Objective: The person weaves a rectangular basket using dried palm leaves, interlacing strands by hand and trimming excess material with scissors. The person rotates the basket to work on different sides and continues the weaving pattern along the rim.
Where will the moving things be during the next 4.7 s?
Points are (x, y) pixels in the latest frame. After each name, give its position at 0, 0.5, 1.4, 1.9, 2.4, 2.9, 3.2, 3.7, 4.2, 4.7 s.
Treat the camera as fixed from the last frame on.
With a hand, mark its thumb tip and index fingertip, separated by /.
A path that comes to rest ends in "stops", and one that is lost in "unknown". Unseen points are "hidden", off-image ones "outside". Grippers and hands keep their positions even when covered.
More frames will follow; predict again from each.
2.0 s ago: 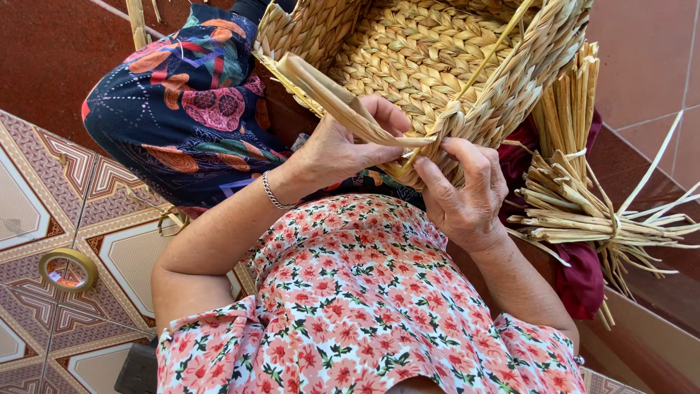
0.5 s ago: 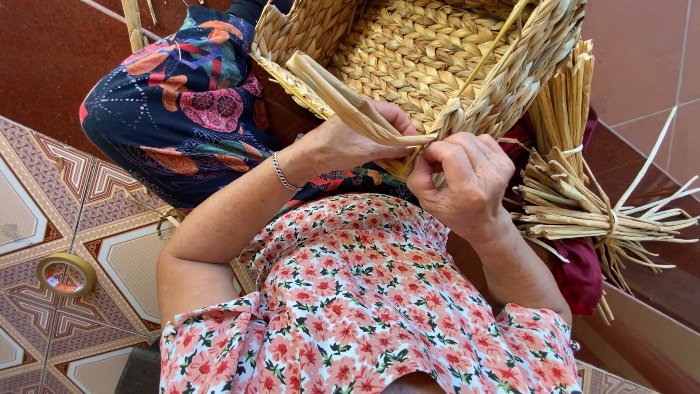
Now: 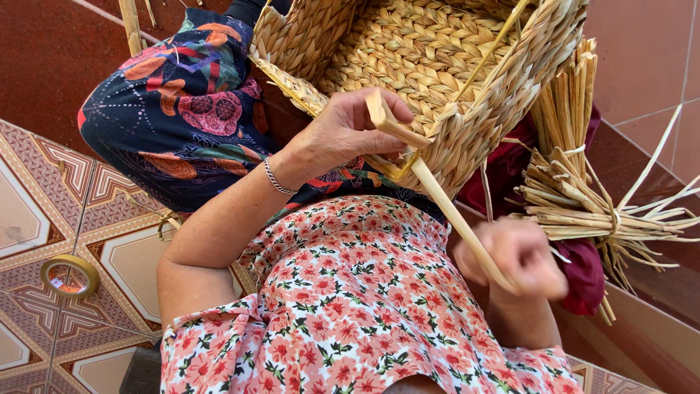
long tan palm leaf strand: (448, 210) (519, 267) (450, 283) (372, 202) (332, 69) (336, 77) (351, 92) (358, 103) (370, 96) (394, 123)
left hand: (398, 141)/(406, 120) (410, 164)/(410, 123) (411, 159)/(406, 152) (409, 142)/(399, 121) (310, 27)/outside (269, 10)/outside (358, 88)/(374, 97) (399, 143)/(403, 126) (399, 150)/(411, 129) (392, 129)/(399, 113)
right hand: (526, 283)/(521, 280) (515, 239)/(490, 234) (423, 242)/(440, 257) (439, 188)/(430, 182) (395, 182)/(413, 156) (395, 173)/(416, 160) (395, 173)/(415, 159) (397, 175)/(416, 159) (406, 171)/(428, 152) (456, 195)/(464, 200)

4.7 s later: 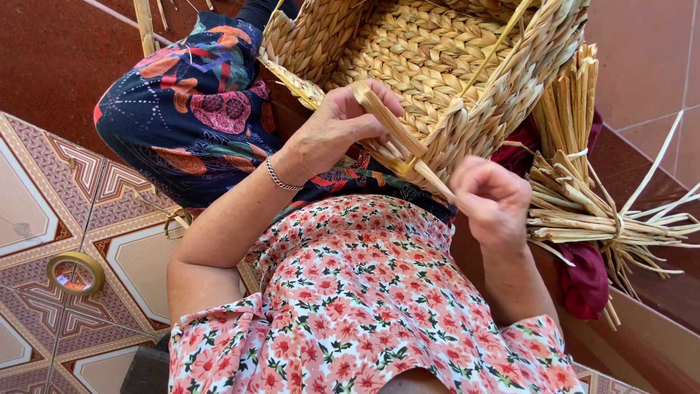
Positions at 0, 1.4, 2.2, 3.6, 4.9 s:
woven rectangular basket: (424, 63) (382, 50) (400, 23) (449, 41) (402, 48)
long tan palm leaf strand: (394, 126) (391, 168) (371, 206) (402, 57) (471, 49)
left hand: (392, 131)/(399, 116) (385, 128)/(371, 130) (369, 116)/(374, 100) (343, 13)/(359, 7) (449, 119)/(464, 105)
right hand: (456, 196)/(464, 201) (391, 190)/(411, 200) (388, 163)/(398, 161) (453, 125)/(503, 122) (445, 133)/(478, 147)

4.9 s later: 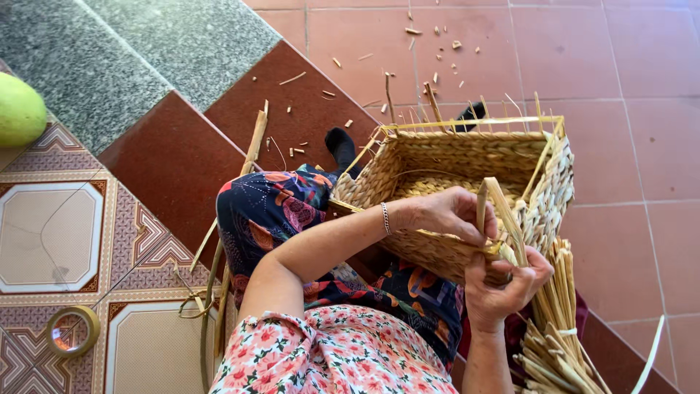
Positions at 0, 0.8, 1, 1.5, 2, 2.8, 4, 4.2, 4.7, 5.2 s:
woven rectangular basket: (454, 192) (456, 190) (470, 178) (488, 189) (490, 190) (487, 186) (482, 183) stops
long tan palm leaf strand: (498, 202) (504, 208) (503, 223) (479, 297) (473, 300) (442, 266) (466, 208) (459, 204) (459, 210) (470, 228)
left hand: (479, 244)/(490, 237) (483, 250)/(489, 236) (479, 246)/(475, 229) (486, 246)/(494, 226) (486, 248)/(485, 232) (495, 244)/(494, 234) (481, 186)/(483, 204) (482, 225)/(487, 217) (484, 235)/(489, 226) (477, 225)/(485, 220)
right hand: (476, 251)/(500, 265) (476, 249)/(487, 260) (484, 270)/(497, 281) (466, 373)/(477, 371) (466, 277)/(467, 294) (506, 285)/(489, 282) (484, 245)/(515, 247) (481, 244)/(513, 250) (474, 246)/(493, 256) (476, 268)/(486, 273)

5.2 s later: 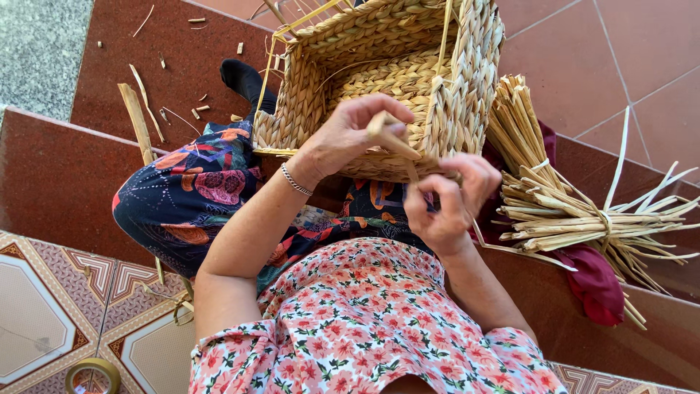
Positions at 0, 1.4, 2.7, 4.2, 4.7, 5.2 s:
woven rectangular basket: (383, 85) (390, 86) (389, 102) (366, 116) (339, 116) (364, 129)
long tan palm leaf strand: (394, 142) (399, 209) (376, 218) (280, 224) stops
pale flat palm leaf strand: (160, 270) (160, 270) hidden (182, 198) (255, 181) (541, 115)
left hand: (398, 136)/(407, 124) (419, 163)/(411, 149) (349, 167)/(349, 152) (187, 203)/(182, 204) (256, 204)/(247, 199) (399, 175)/(392, 167)
right hand: (417, 182)/(427, 184) (392, 195)/(396, 198) (408, 208)/(428, 174) (402, 201)/(412, 195) (393, 197)/(391, 176) (518, 125)/(507, 116)

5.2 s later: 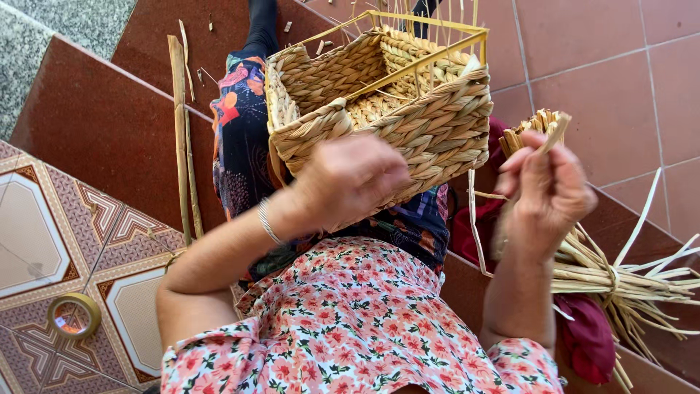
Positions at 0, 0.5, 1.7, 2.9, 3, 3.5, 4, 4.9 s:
woven rectangular basket: (377, 120) (372, 145) (376, 137) stops
pale flat palm leaf strand: (552, 137) (592, 193) (540, 210) (436, 94) (437, 101) (429, 131) (426, 129) (424, 134)
left hand: (401, 173)/(396, 164) (402, 103)/(415, 97) (404, 140)/(417, 133) (415, 131)/(418, 136) (413, 129)/(415, 137) (407, 126)/(413, 127) (413, 121)/(411, 115) (407, 119)/(425, 103)
right hand: (524, 150)/(516, 139) (474, 142)/(482, 139) (503, 224)/(502, 200) (483, 129)/(465, 132) (478, 149)/(472, 143) (436, 166)/(422, 143) (437, 167)/(422, 147) (435, 176)/(439, 177)

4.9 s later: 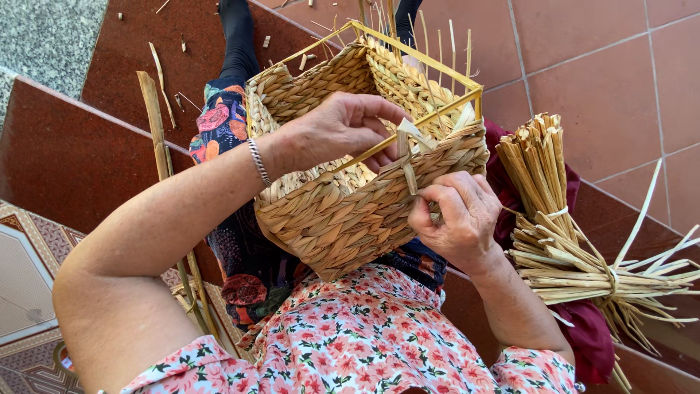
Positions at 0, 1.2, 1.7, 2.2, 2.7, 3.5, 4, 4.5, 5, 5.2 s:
pale flat palm leaf strand: (407, 159) (421, 163) (413, 167) (405, 160) (409, 165) (409, 180) (411, 199) (403, 210) (410, 220) (411, 215)
left hand: (391, 139)/(409, 120) (396, 171)/(384, 161) (395, 172)/(387, 156) (397, 169)/(391, 153) (404, 145)/(411, 116) (392, 169)/(416, 145) (393, 168)/(411, 144) (393, 166)/(406, 135) (422, 133)/(411, 134) (422, 129)/(409, 132)
right hand: (424, 191)/(427, 193) (434, 140)/(441, 146) (432, 175)/(422, 191) (413, 195)/(412, 203) (409, 187)/(417, 199) (417, 209)/(421, 222) (415, 242)/(417, 255) (400, 263)/(406, 271) (409, 213)/(407, 217) (410, 213)/(412, 219)

